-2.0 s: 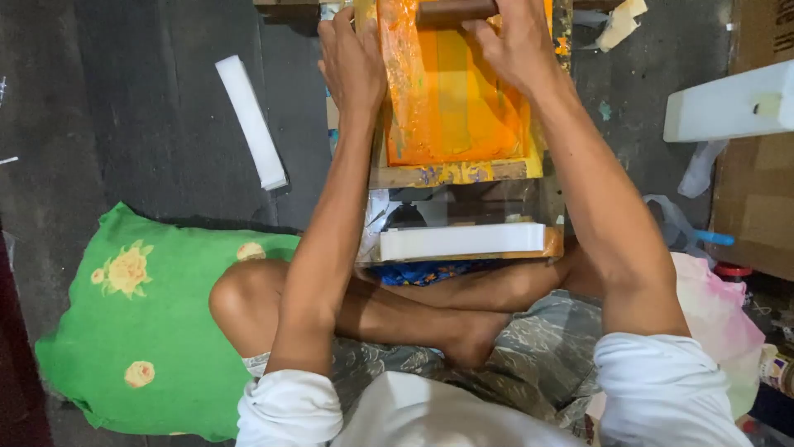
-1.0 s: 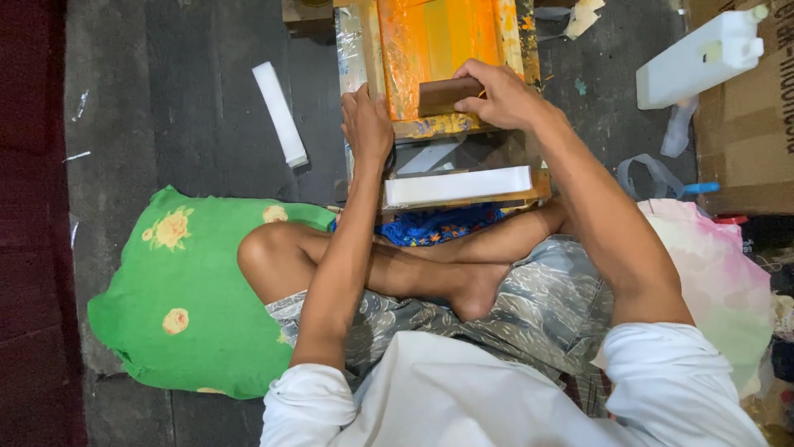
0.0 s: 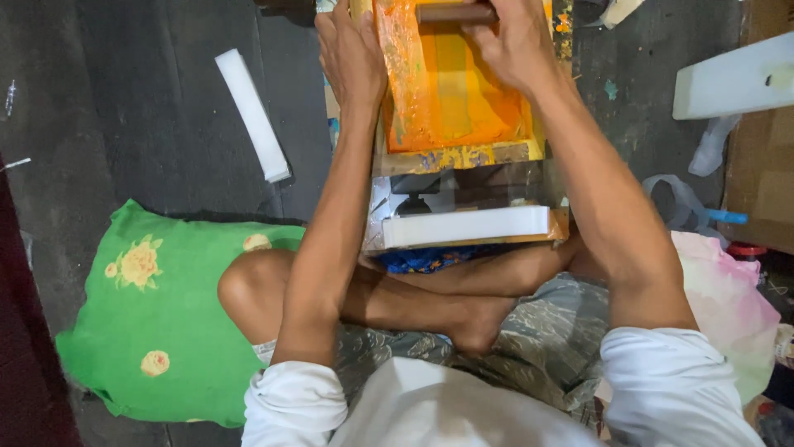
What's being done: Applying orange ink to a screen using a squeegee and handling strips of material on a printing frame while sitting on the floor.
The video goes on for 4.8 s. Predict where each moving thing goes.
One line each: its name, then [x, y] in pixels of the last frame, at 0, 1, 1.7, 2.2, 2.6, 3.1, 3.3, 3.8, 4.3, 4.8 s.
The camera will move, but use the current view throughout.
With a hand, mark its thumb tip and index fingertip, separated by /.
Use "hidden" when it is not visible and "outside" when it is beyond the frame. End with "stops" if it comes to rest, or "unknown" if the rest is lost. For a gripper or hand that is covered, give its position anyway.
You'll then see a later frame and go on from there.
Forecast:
brown wooden squeegee: [479, 69] [507, 96] [548, 78] stops
wooden printing screen with orange ink: [454, 65] [458, 86] [461, 91] [468, 18] [459, 21] [447, 81] [442, 87] [467, 84] stops
translucent white strip: hidden hidden hidden [453, 108] [444, 96] [493, 172] [392, 160] [270, 145] [278, 122] hidden
left hand: [363, 18]/outside [374, 111]/[362, 89] [403, 161]/[374, 114] [372, 100]/[341, 46] [358, 38]/outside [390, 143]/[368, 107] [386, 144]/[370, 113] [261, 129]/[270, 137] [261, 123]/[273, 122] [257, 117]/[262, 112]

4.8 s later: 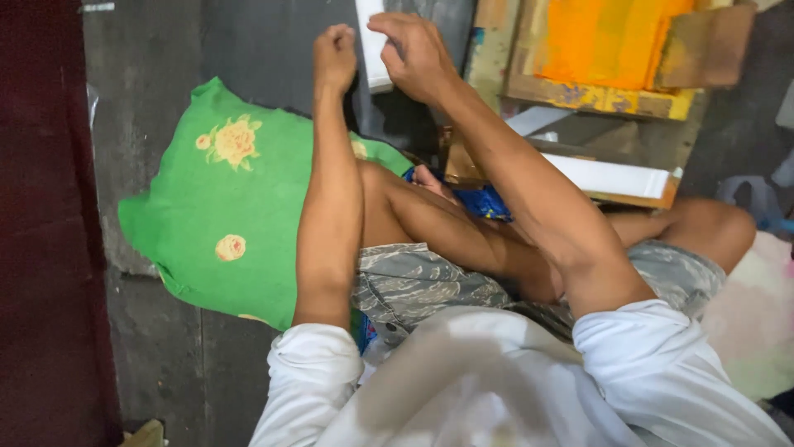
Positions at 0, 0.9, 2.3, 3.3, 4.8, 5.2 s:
translucent white strip: hidden hidden [715, 207] [657, 201] [676, 157] [708, 170]
left hand: [349, 30]/[352, 27] [555, 151]/[557, 136] [647, 186]/[657, 141] [580, 180]/[590, 152] [651, 137]/[644, 92] [650, 177]/[637, 174]
right hand: [394, 48]/[371, 24] [635, 169]/[646, 145] [791, 221]/[778, 209] [739, 219]/[722, 215] [731, 170]/[742, 150] [793, 167]/outside

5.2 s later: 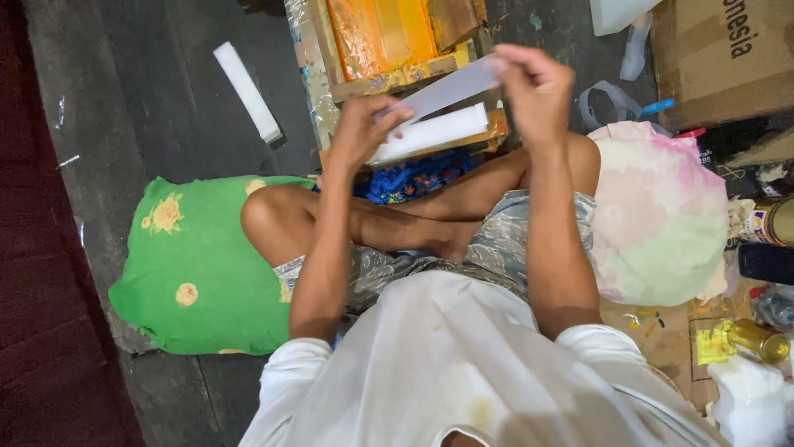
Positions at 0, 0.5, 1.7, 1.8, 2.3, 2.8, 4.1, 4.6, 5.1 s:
translucent white strip: [447, 91] [445, 83] [425, 88] [427, 81] [407, 80] [423, 80] [442, 73] [437, 69] [425, 100]
left hand: [411, 113]/[412, 115] [369, 94]/[379, 91] [352, 99]/[360, 89] [353, 100]/[361, 91] [333, 101]/[345, 97] [434, 80]/[428, 78] [389, 103]/[392, 107] [375, 105]/[368, 83] [350, 102]/[332, 88]
right hand: [494, 63]/[495, 49] [436, 84]/[435, 79] [480, 75]/[476, 71] [456, 86]/[455, 89] [473, 57]/[472, 79] [456, 64]/[447, 98] [502, 36]/[492, 30] [503, 42]/[493, 33] [465, 95]/[457, 90]

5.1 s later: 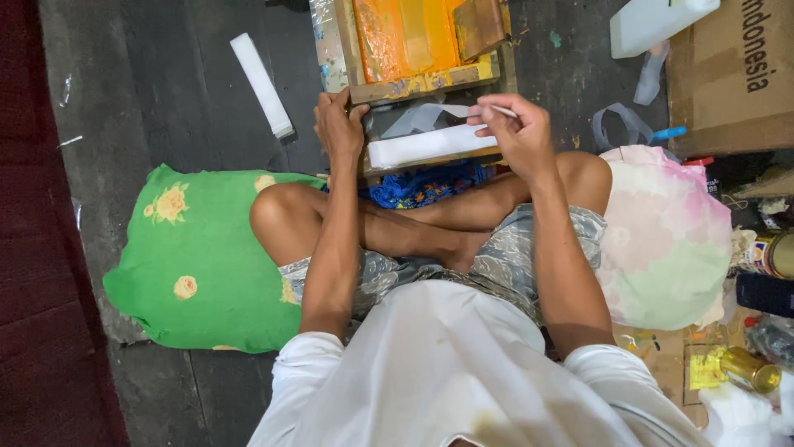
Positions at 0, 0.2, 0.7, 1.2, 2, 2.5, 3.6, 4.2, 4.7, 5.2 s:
wooden printing screen with orange ink: [416, 30] [415, 11] hidden hidden hidden hidden hidden hidden [419, 19] [417, 40]
translucent white strip: [447, 109] [453, 99] [431, 45] [417, 38] [414, 34] [415, 36] [416, 34] [414, 34] [427, 97] hidden
left hand: [364, 104]/[348, 87] [354, 80]/[343, 64] outside outside outside outside outside outside [359, 91]/[349, 77] [404, 138]/[390, 112]
right hand: [487, 108]/[479, 101] [489, 100]/[477, 94] [444, 122]/[427, 94] [429, 108]/[418, 89] [431, 109]/[417, 83] [431, 110]/[418, 87] [431, 110]/[420, 89] [434, 110]/[424, 93] [483, 137]/[470, 121] [479, 148]/[476, 108]

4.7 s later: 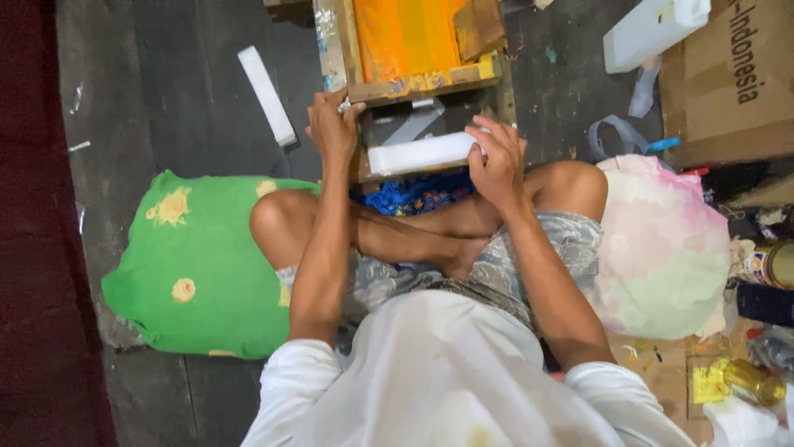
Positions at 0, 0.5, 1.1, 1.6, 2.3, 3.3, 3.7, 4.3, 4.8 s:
brown wooden squeegee: [479, 27] [479, 27] [479, 27] [479, 27] [479, 27] [479, 27] [479, 27] [479, 27] outside
wooden printing screen with orange ink: [416, 30] [414, 48] [414, 48] [414, 48] [414, 48] [414, 48] [414, 48] [414, 48] [415, 22]
left hand: [358, 98]/[348, 84] [400, 143]/[387, 117] [388, 177]/[393, 144] [385, 153]/[381, 126] [384, 165]/[387, 146] [383, 164]/[381, 138] [378, 168]/[376, 142] [359, 118]/[345, 94] [349, 23]/[335, 18]
right hand: [477, 142]/[465, 126] [475, 154]/[471, 115] [473, 164]/[465, 136] [482, 143]/[477, 124] [475, 149]/[469, 132] [475, 151]/[469, 118] [469, 155]/[463, 124] [492, 98]/[502, 63] [446, 14]/[445, 5]

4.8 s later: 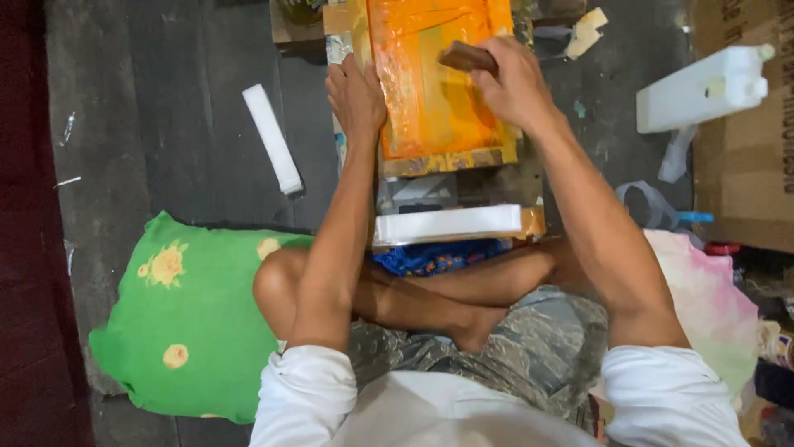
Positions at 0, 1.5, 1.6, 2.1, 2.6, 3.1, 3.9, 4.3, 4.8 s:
brown wooden squeegee: [469, 57] [449, 94] [443, 66] [434, 82] [447, 153] [443, 103] [441, 117] [447, 138] [439, 58]
wooden printing screen with orange ink: [439, 72] [443, 73] [442, 74] [436, 80] [438, 93] [441, 83] [440, 105] [440, 106] [444, 92]
left hand: [368, 67]/[352, 58] [369, 77]/[355, 66] [365, 64]/[353, 54] [362, 67]/[350, 55] [370, 125]/[361, 114] [369, 89]/[359, 80] [368, 100]/[360, 86] [371, 120]/[363, 108] [372, 66]/[358, 58]
right hand: [475, 70]/[475, 60] [453, 101]/[454, 83] [451, 73]/[450, 55] [439, 89]/[441, 74] [449, 156]/[453, 129] [451, 111]/[450, 91] [446, 118]/[446, 105] [453, 138]/[453, 109] [449, 61]/[452, 36]

